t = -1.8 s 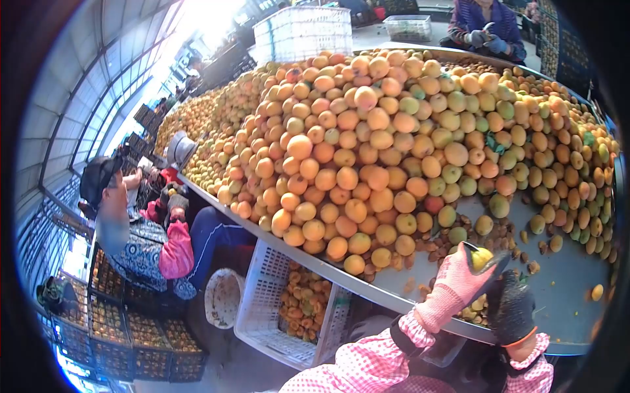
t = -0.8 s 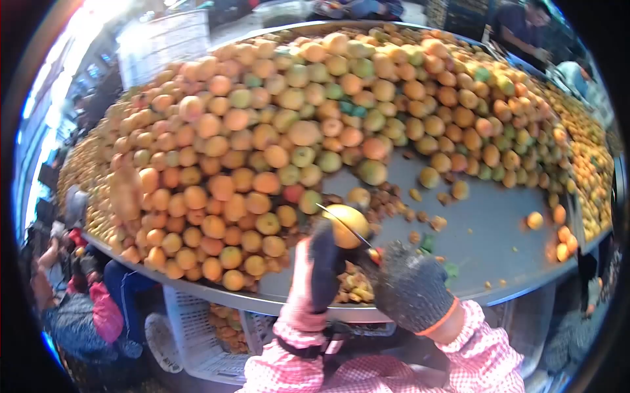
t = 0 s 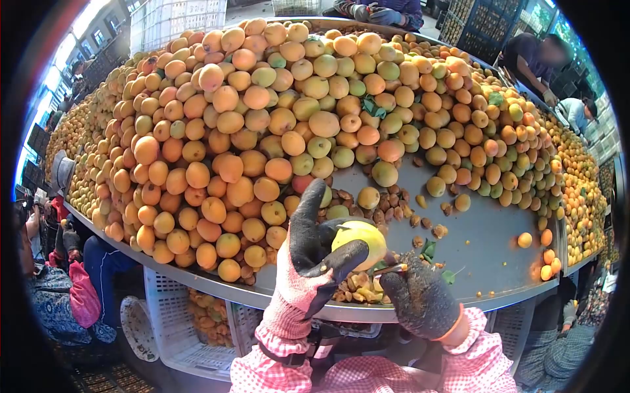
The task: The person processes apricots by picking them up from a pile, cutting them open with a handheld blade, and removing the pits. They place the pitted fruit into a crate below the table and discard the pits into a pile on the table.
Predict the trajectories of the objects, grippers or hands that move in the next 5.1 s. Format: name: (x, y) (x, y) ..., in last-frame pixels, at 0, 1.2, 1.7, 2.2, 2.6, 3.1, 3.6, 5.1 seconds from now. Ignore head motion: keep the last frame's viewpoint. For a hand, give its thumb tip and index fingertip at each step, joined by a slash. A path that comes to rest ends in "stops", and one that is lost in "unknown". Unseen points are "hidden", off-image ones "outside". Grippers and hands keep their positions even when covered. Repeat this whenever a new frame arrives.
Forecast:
yellow apricot: (359, 245) (359, 222) (349, 251) (408, 296) (355, 278) (290, 253) (278, 273) (304, 271)
red-handled curved knife: (392, 268) (384, 212) (414, 233) (412, 239) stops
left hand: (361, 244)/(326, 189) (360, 227)/(339, 216) (322, 212)/(378, 260) (420, 288)/(412, 247) (360, 269)/(370, 239) (284, 247)/(294, 222) (290, 253)/(290, 226) (323, 274)/(298, 232)
right hand: (386, 278)/(392, 270) (378, 263)/(375, 245) (415, 251)/(433, 232) (396, 316)/(411, 268) (367, 327)/(370, 297) (284, 267)/(294, 241) (268, 294)/(274, 261) (291, 279)/(308, 256)

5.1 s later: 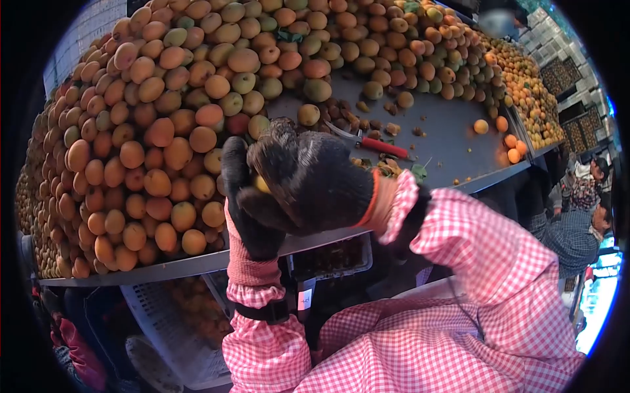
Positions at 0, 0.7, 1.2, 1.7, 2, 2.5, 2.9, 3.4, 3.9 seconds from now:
yellow apricot: (263, 184) (226, 167) (283, 127) (330, 116) (338, 122) (339, 107) (322, 105) (304, 136) (315, 122)
red-handled curved knife: (366, 142) (364, 141) (383, 114) (355, 163) (361, 166) (343, 146) (337, 148) (328, 135) (360, 139)
left hand: (287, 184)/(242, 140) (236, 164)/(195, 135) (264, 123)/(279, 99) (294, 97)/(328, 91) (303, 102)/(335, 101) (330, 106)/(335, 102) (314, 104)/(320, 104) (319, 132)/(297, 128) (312, 124)/(298, 108)
right hand: (252, 197)/(261, 163) (362, 121)/(363, 106) (388, 128)/(388, 119) (375, 155)/(376, 152) (375, 154)/(383, 145) (360, 155)/(359, 137) (353, 145)/(354, 127) (352, 152)/(355, 139) (354, 141)/(356, 144)

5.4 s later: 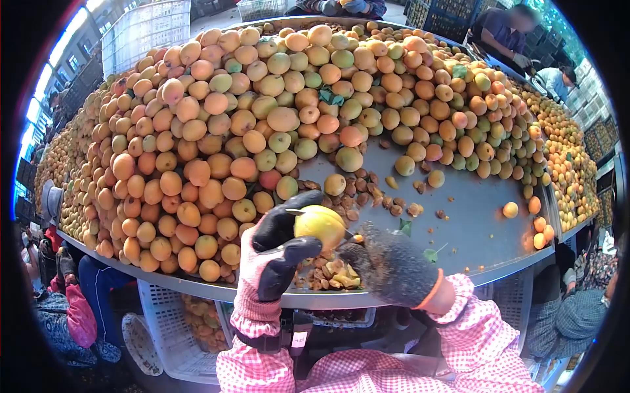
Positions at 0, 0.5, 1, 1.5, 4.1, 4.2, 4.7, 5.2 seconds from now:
yellow apricot: (319, 228) (321, 223) (318, 229) (316, 224) (372, 390) (368, 379) outside outside
red-handled curved knife: (353, 237) (351, 242) (347, 246) (348, 246) (409, 377) (446, 379) outside outside
brown apricot pit: hidden hidden hidden hidden (373, 392) (367, 381) outside outside
left hand: (314, 243)/(306, 198) (334, 229)/(313, 195) (335, 227)/(325, 212) (334, 223)/(305, 192) (369, 391)/(383, 357) (355, 375)/(380, 351) outside/(383, 384) outside/(395, 375)
right hand: (343, 255)/(359, 244) (347, 256)/(355, 246) (344, 269)/(343, 262) (340, 255)/(339, 244) (397, 389)/(408, 374) (422, 392)/(432, 380) outside outside/(442, 392)

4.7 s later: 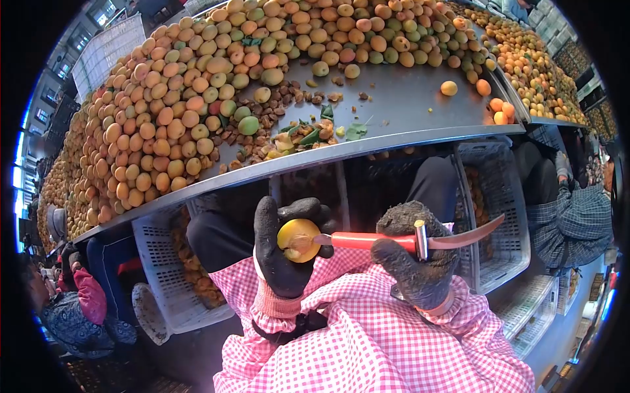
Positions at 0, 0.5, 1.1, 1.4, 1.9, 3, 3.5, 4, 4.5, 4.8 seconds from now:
yellow apricot: (298, 240) (294, 218) (245, 95) (244, 92) (263, 101) (258, 91) (251, 98) (236, 103) (228, 115) (203, 118)
red-handled curved knife: (411, 242) (403, 218) (286, 125) (304, 75) (307, 79) (280, 98) (276, 94) (256, 109) (300, 77) (274, 71)
brown apricot pit: (301, 244) (292, 226) (247, 104) (249, 105) (262, 110) hidden hidden (247, 121) (287, 93) (286, 94)
left hand: (287, 238)/(276, 192) (294, 218)/(281, 175) (228, 81)/(249, 78) (254, 90)/(238, 70) (266, 87)/(265, 79) (250, 81)/(262, 81) (253, 87)/(252, 86) (249, 100)/(224, 80) (205, 98)/(221, 93) (200, 109)/(185, 97)
right hand: (374, 246)/(388, 224) (365, 219)/(355, 206) (293, 103)/(273, 99) (279, 77)/(275, 82) (276, 86)/(276, 82) (257, 101)/(263, 96) (252, 103)/(264, 102) (238, 116)/(249, 103) (288, 81)/(299, 72) (281, 73)/(268, 64)

